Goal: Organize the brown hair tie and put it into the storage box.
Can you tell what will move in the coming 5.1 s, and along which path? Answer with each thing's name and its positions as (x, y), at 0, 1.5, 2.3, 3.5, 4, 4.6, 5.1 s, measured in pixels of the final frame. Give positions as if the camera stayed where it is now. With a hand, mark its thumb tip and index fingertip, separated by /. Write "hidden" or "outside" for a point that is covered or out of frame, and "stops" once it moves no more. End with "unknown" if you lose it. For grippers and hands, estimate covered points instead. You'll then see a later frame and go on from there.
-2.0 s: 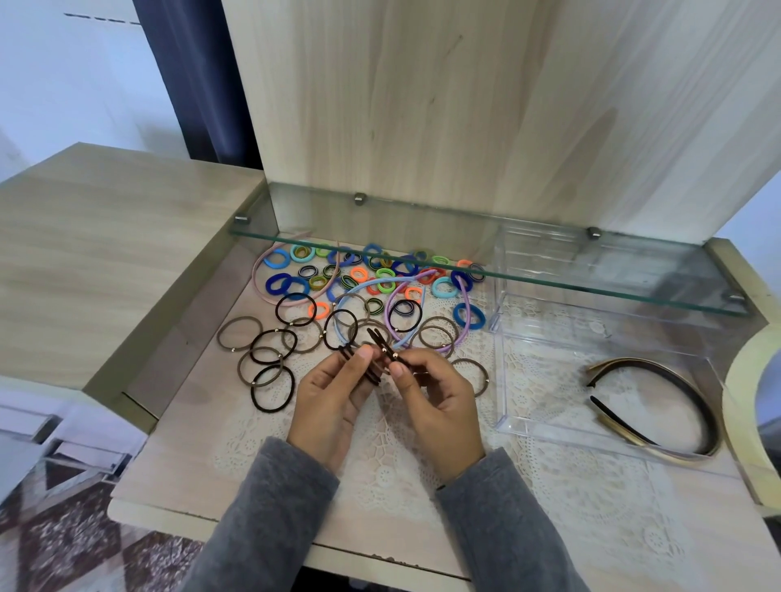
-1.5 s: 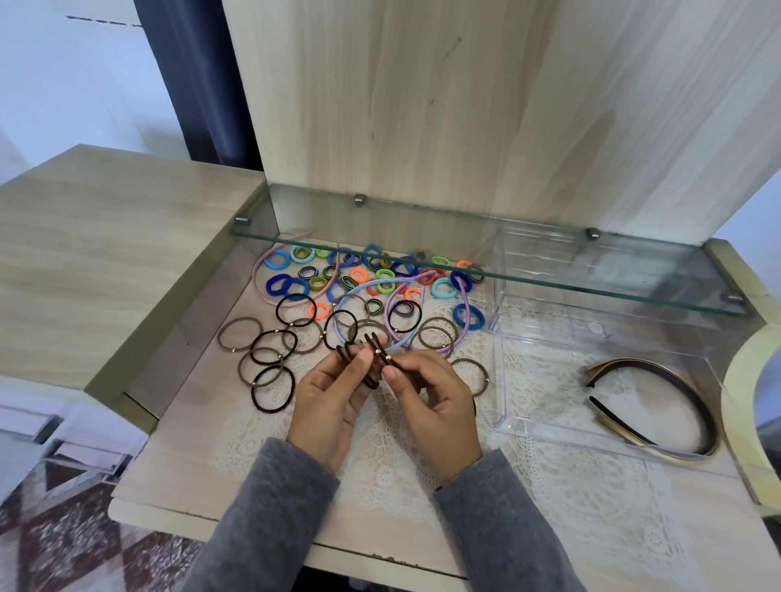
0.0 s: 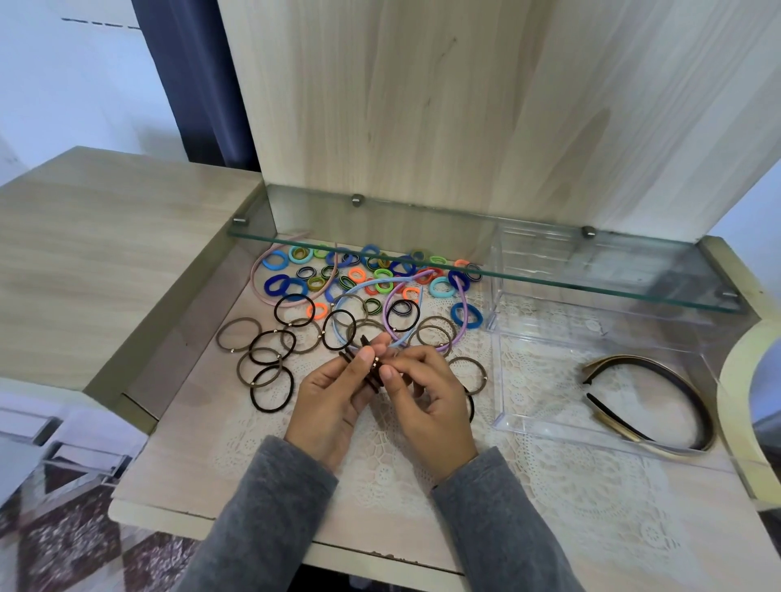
bunch of dark brown hair ties: (367, 363) (529, 348) (521, 391) (521, 398) (519, 397) (520, 402) (520, 403)
left hand: (370, 346)/(389, 342) (523, 341)/(527, 353) (520, 370)/(512, 362) (525, 371)/(522, 361) (524, 369)/(519, 371) (516, 358)/(522, 367) (517, 359)/(523, 368)
right hand: (383, 365)/(376, 357) (539, 378)/(540, 368) (547, 414)/(520, 396) (539, 385)/(540, 385) (535, 393)/(536, 383) (559, 381)/(545, 390) (563, 382)/(537, 386)

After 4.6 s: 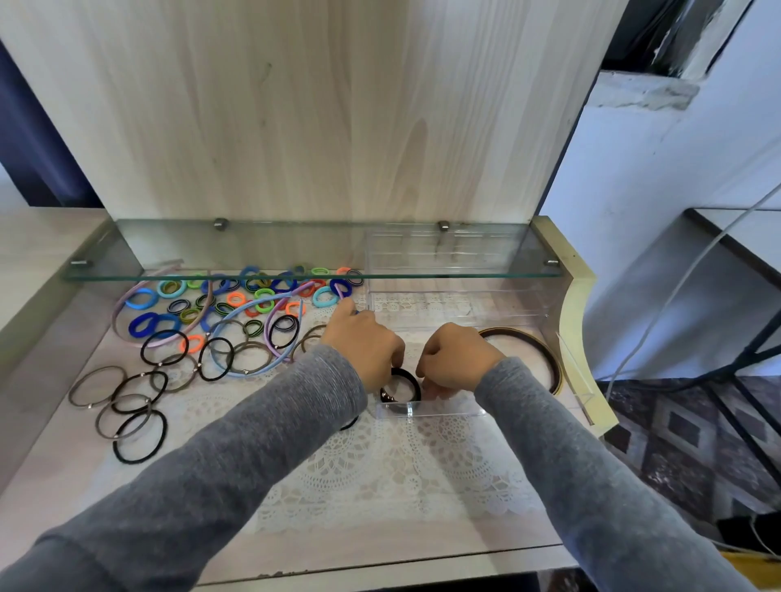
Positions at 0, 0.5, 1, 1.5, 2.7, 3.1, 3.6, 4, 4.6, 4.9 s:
dark brown hair tie: (140, 437) (140, 437) (140, 437) (140, 437) (140, 437) (158, 429) (168, 437) (202, 433) (222, 438) (226, 440)
dark brown hair tie: (340, 413) (340, 413) (340, 413) (340, 413) (340, 413) (340, 413) (260, 399) (256, 401) (238, 421) (232, 431)
left hand: (391, 349)/(401, 357) (391, 351)/(401, 357) (358, 354)/(388, 334) (263, 392)/(273, 361) (156, 424)/(137, 415) (160, 422)/(155, 420) (172, 412)/(176, 398) (197, 425)/(211, 419) (187, 447)/(208, 430) (148, 411)/(159, 399)
right hand: (430, 362)/(423, 373) (434, 362)/(415, 371) (424, 352)/(411, 351) (309, 405)/(307, 382) (271, 417)/(267, 403) (273, 413)/(272, 406) (268, 410)/(270, 409) (268, 414)/(265, 413) (256, 425)/(255, 424) (247, 436)/(246, 433)

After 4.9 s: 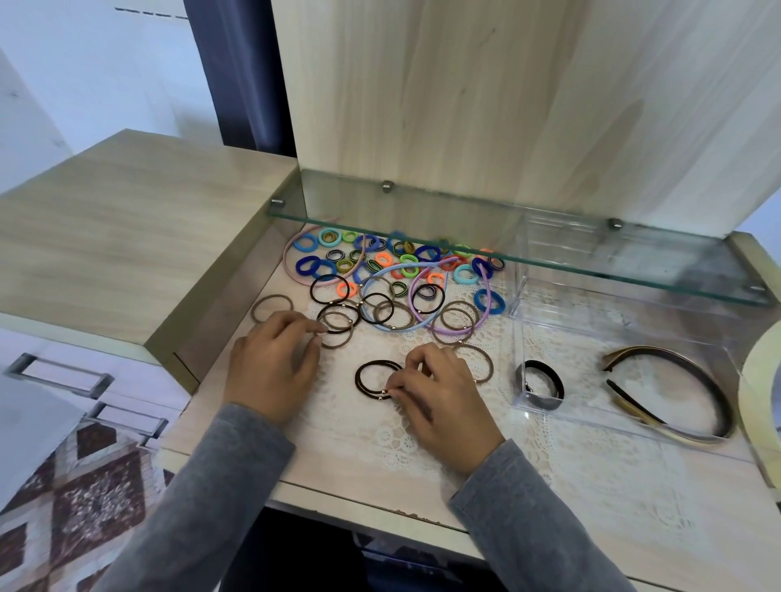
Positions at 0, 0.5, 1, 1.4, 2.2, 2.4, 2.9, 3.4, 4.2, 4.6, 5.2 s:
light brown hair tie: (333, 330) (333, 330) (333, 329) (381, 361) (376, 379) stops
light brown hair tie: (453, 323) (453, 323) (453, 323) (452, 326) (378, 371) stops
light brown hair tie: (472, 364) (472, 364) (472, 364) (472, 364) (472, 364) (472, 364) (473, 360) (443, 354) (439, 349) (372, 372) (377, 371)
left hand: (315, 340)/(320, 332) (346, 337)/(333, 334) (334, 343)/(333, 338) (352, 373)/(364, 373) (338, 370)/(345, 367) (330, 355)/(335, 336) (335, 354)/(328, 310) stops
right hand: (394, 386)/(392, 382) (450, 353)/(452, 339) (482, 374)/(467, 344) (468, 358)/(458, 339) (398, 378)/(397, 378) (394, 387)/(392, 380) (480, 409)/(464, 379) (472, 390)/(455, 369) (445, 365)/(440, 359) (385, 382)/(384, 379) (387, 397)/(382, 380)

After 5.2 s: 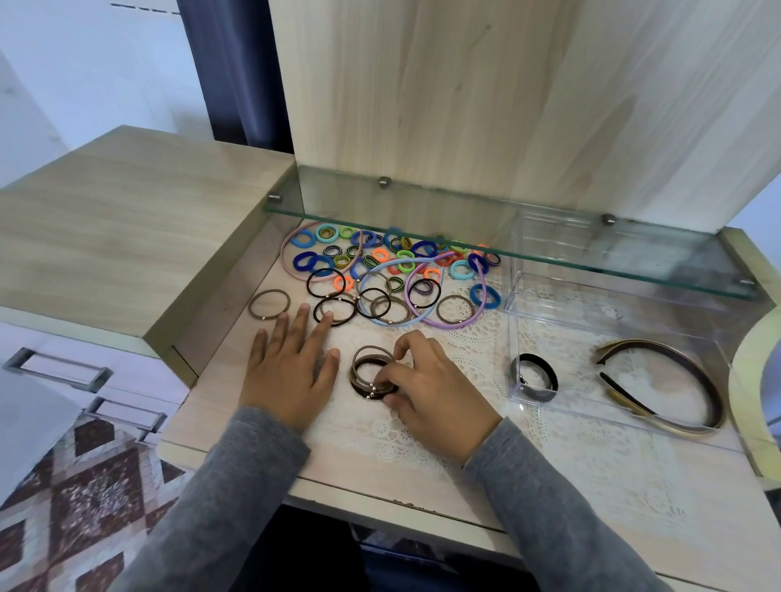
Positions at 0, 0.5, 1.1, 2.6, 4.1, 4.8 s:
dark brown hair tie: (372, 380) (372, 378) (411, 326) (409, 330) (403, 338) (402, 340)
dark brown hair tie: (372, 377) (372, 376) (414, 325) (415, 326) (406, 337) (404, 337)
light brown hair tie: (372, 373) (374, 373) (418, 321) (419, 327) (407, 334) (408, 337)
light brown hair tie: (372, 371) (375, 371) (419, 321) (422, 327) (408, 335) (410, 336)
light brown hair tie: (373, 364) (378, 370) (424, 317) (432, 323) (415, 331) (420, 333)
left hand: (331, 350)/(325, 305) (326, 355)/(333, 333) (390, 318)/(401, 320) (406, 330)/(420, 326) (414, 333)/(429, 325) (409, 331)/(423, 319)
right hand: (384, 390)/(379, 373) (387, 384)/(384, 379) (422, 343)/(423, 341) (439, 334)/(438, 331) (417, 346)/(419, 338) (429, 340)/(424, 327)

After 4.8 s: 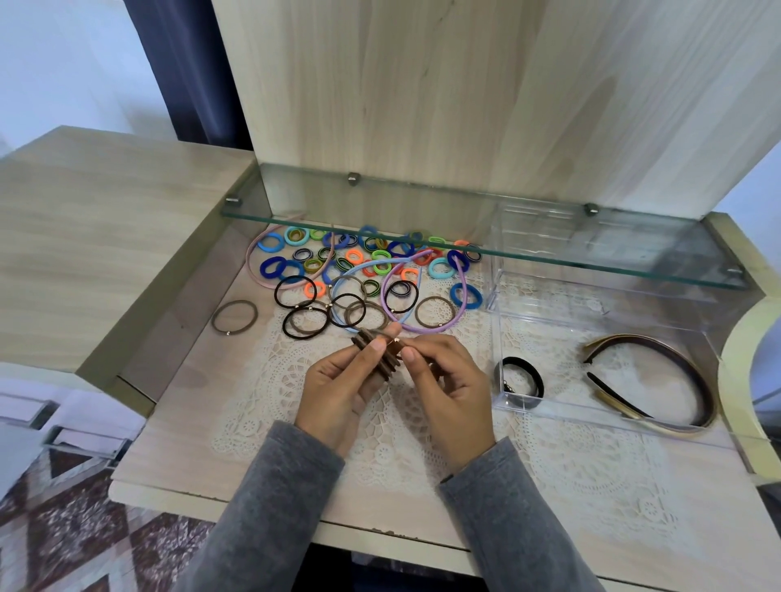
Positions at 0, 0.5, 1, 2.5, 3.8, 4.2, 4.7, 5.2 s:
dark brown hair tie: (373, 355) (376, 358) (379, 354) (573, 357) (571, 387) stops
dark brown hair tie: (376, 353) (378, 357) (380, 354) (573, 355) (571, 385) stops
light brown hair tie: (381, 350) (381, 353) (383, 353) (575, 355) (572, 384) stops
light brown hair tie: (384, 348) (383, 352) (385, 351) (576, 353) (572, 383) stops
light brown hair tie: (392, 348) (387, 352) (388, 351) (577, 354) (572, 382) stops
left hand: (381, 344)/(397, 330) (381, 345)/(398, 330) (369, 337)/(397, 330) (576, 327)/(556, 347) (572, 375)/(555, 360) (575, 345)/(567, 344) (538, 344)/(544, 351) (546, 346)/(546, 343)
right hand: (404, 352)/(399, 338) (396, 355)/(388, 348) (380, 365)/(378, 353) (617, 398)/(602, 395) (606, 408)/(571, 397) (637, 380)/(592, 374) (631, 388)/(608, 399) (612, 380)/(596, 387)

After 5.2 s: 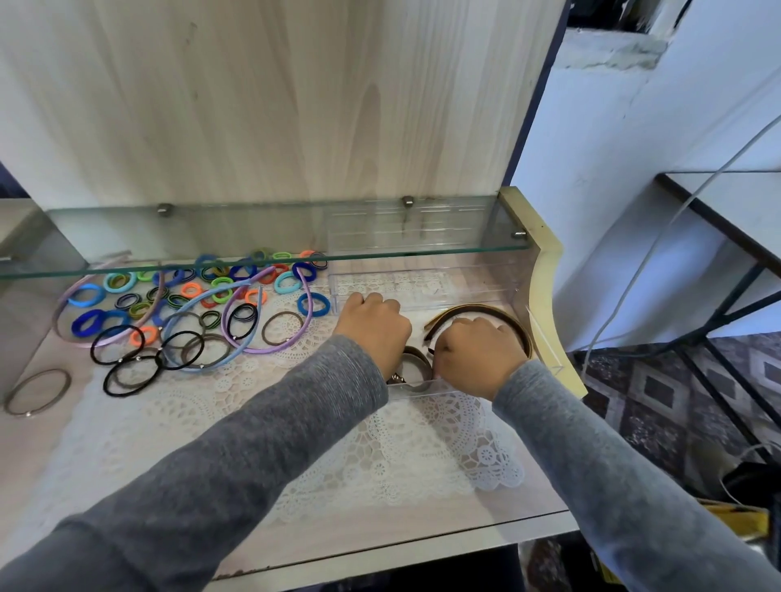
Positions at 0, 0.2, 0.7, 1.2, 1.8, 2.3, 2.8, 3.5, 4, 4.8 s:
dark brown hair tie: (133, 372) (133, 372) (133, 372) (133, 372) (133, 372) (133, 372) (133, 372) (133, 372) (135, 385) (143, 404)
dark brown hair tie: (183, 349) (183, 349) (183, 349) (183, 349) (183, 349) (183, 349) (183, 349) (183, 349) (189, 353) (220, 383)
left hand: (386, 335)/(389, 331) (382, 335)/(392, 328) (383, 334)/(394, 330) (389, 330)/(395, 327) (349, 335)/(370, 333) (349, 329)/(376, 320) (204, 370)/(214, 344) (110, 380)/(103, 371) (105, 384)/(101, 387) (115, 420)/(125, 413)
right hand: (441, 350)/(435, 360) (445, 343)/(441, 353) (443, 340)/(438, 347) (440, 345)/(437, 351) (423, 339)/(404, 335) (435, 335)/(411, 329) (280, 349)/(265, 333) (154, 366)/(186, 358) (185, 370)/(190, 366) (217, 409)/(221, 400)

